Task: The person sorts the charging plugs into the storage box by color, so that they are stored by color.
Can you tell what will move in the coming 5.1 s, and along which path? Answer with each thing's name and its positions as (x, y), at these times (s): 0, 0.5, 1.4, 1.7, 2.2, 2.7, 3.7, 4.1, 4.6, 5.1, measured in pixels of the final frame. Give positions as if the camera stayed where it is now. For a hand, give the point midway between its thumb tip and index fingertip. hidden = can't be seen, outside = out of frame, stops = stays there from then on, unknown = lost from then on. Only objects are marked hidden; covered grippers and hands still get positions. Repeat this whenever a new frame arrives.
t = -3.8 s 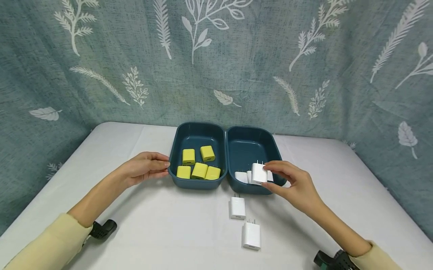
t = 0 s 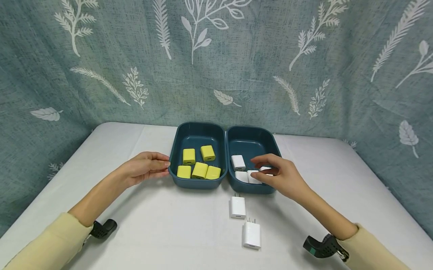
white charging plug: (238, 207) (238, 207) (238, 207) (237, 207) (238, 206) (237, 207) (238, 200) (245, 189) (255, 170) (257, 160)
right hand: (256, 167) (250, 189) (244, 207) (242, 208) (243, 207) (242, 207) (244, 200) (251, 190) (261, 171) (263, 160)

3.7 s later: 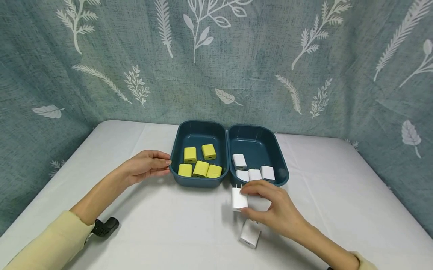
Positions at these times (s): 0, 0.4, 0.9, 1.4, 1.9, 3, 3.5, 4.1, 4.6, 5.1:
white charging plug: (239, 200) (246, 188) (256, 169) (259, 159) (254, 155) (255, 161) stops
right hand: (245, 200) (252, 190) (262, 170) (264, 159) (259, 155) (260, 154) (264, 160) (272, 182) (267, 205) (255, 228)

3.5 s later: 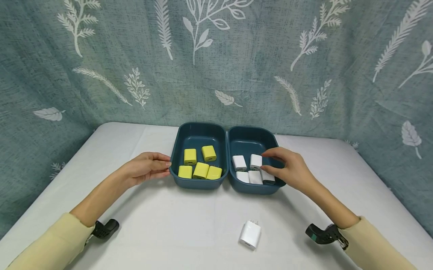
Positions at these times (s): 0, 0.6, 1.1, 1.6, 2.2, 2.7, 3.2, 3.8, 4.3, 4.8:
white charging plug: (250, 235) (250, 235) (250, 235) (250, 235) (250, 236) (251, 235) (255, 229) (268, 200) (278, 174) (278, 162)
right hand: (265, 162) (274, 183) (270, 206) (258, 231) (255, 236) (256, 234) (261, 227) (278, 202) (286, 176) (285, 163)

